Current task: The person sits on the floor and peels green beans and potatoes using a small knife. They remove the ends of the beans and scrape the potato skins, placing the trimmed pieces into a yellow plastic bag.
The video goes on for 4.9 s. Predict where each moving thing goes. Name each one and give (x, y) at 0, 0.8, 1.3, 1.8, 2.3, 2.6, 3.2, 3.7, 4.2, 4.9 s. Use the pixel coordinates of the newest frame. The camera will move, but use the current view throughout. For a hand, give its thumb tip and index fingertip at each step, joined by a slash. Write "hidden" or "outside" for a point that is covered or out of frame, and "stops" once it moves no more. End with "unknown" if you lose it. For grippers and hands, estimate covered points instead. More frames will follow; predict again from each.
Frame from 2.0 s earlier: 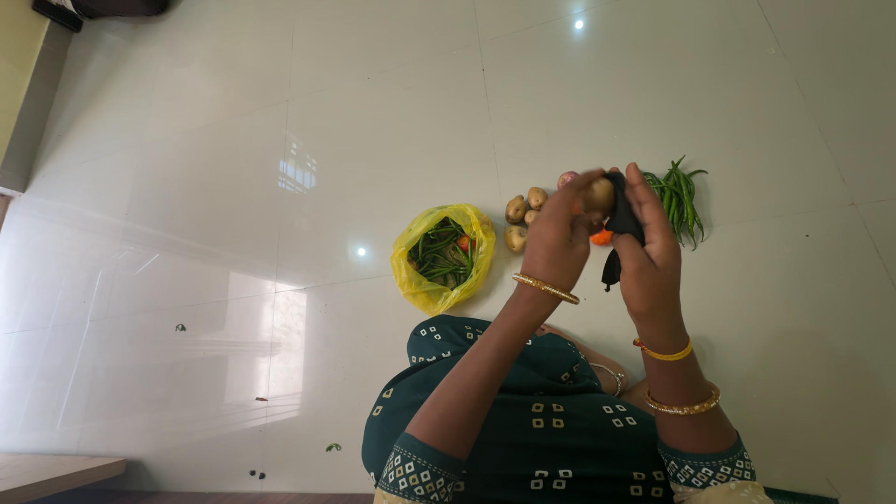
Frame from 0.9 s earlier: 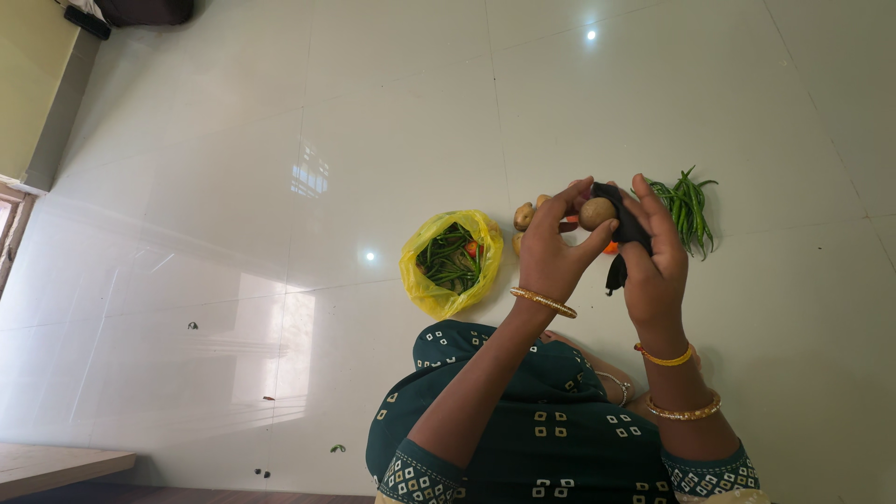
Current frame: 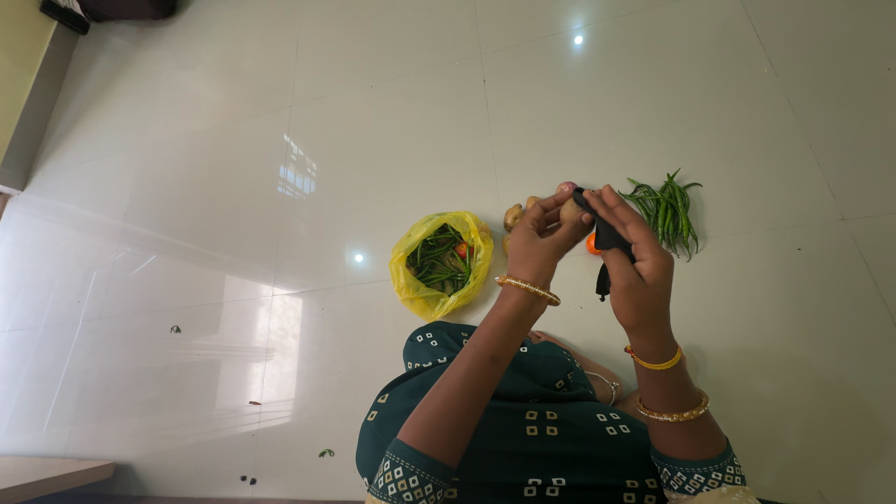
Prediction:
small brown potato: (574, 213) (604, 227) (579, 216) (582, 205) (597, 222) (569, 209) (568, 207) (583, 222) (561, 208) (591, 225)
black cloth: (606, 235) (626, 232) (599, 231) (608, 231) (616, 231) (597, 233) (589, 234) (602, 231) (582, 234) (609, 232)
left hand: (589, 220)/(574, 194) (611, 253)/(596, 199) (594, 233)/(576, 192) (598, 235)/(581, 181) (601, 249)/(595, 192) (576, 234)/(572, 183) (569, 230)/(566, 177) (580, 241)/(579, 195) (559, 228)/(560, 187) (597, 242)/(586, 197)
right hand: (611, 241)/(608, 190) (626, 240)/(614, 198) (614, 248)/(588, 223) (618, 246)/(614, 194) (617, 243)/(629, 182) (603, 245)/(600, 191) (588, 253)/(591, 196) (600, 245)/(610, 185) (586, 254)/(594, 191) (607, 246)/(617, 187)

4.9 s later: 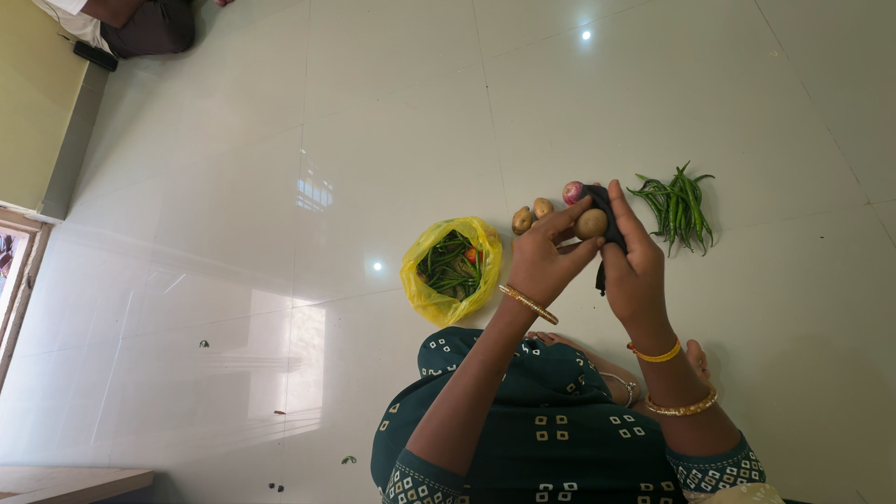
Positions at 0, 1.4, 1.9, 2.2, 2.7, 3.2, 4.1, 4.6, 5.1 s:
small brown potato: (592, 223) (577, 217) (562, 205) (577, 209) (591, 210) (608, 208) (611, 213) stops
black cloth: (610, 228) (598, 235) (588, 236) (600, 230) (610, 243) (629, 234) (635, 237) stops
left hand: (600, 239)/(585, 195) (586, 232)/(574, 191) (574, 217)/(557, 184) (587, 225)/(577, 187) (599, 228)/(590, 180) (594, 229)/(598, 189) (599, 229)/(599, 197) stops
right hand: (611, 242)/(615, 183) (609, 240)/(590, 194) (601, 251)/(581, 203) (608, 243)/(598, 191) (605, 242)/(601, 188) (602, 234)/(620, 185) (607, 236)/(622, 193) stops

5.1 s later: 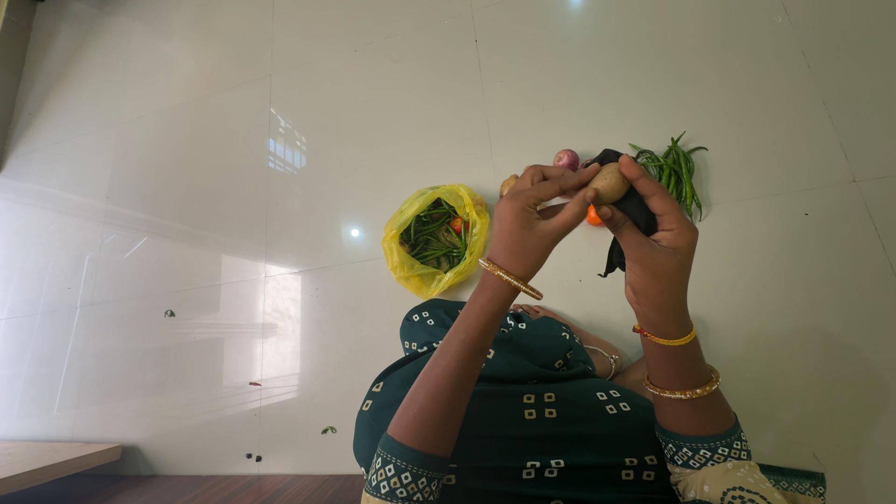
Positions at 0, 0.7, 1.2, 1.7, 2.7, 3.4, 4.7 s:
small brown potato: (609, 183) (614, 185) (613, 182) (615, 184) (616, 192) (621, 194) (616, 201)
black cloth: (633, 210) (636, 211) (638, 212) (639, 215) (643, 220) stops
left hand: (590, 193)/(594, 164) (591, 200)/(594, 170) (597, 200)/(596, 165) (596, 203)/(595, 167) (588, 200)/(596, 169) (592, 206)/(596, 174) (605, 215)/(605, 175)
right hand: (602, 209)/(621, 163) (601, 211)/(625, 171) (604, 208)/(629, 166) (604, 208)/(628, 169) (595, 216)/(621, 186) (598, 220)/(620, 197) (603, 217)/(625, 200)

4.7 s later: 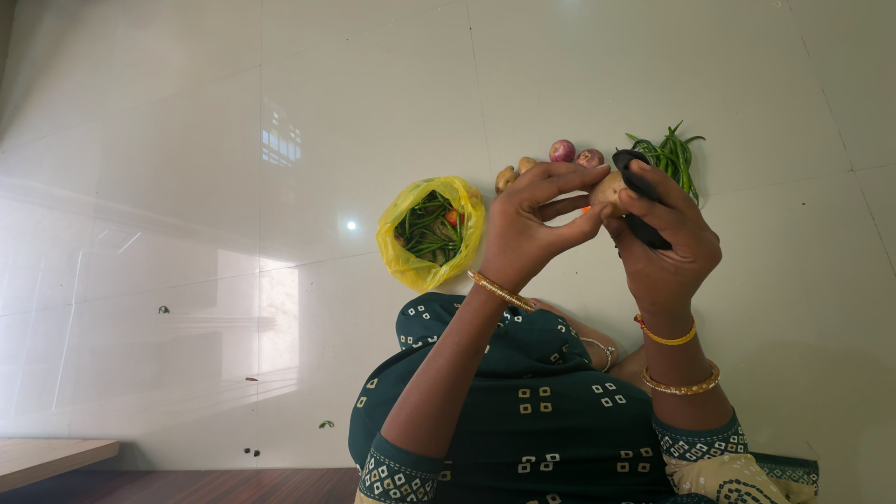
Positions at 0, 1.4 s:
left hand: (602, 210)/(602, 169) (587, 193)/(591, 173)

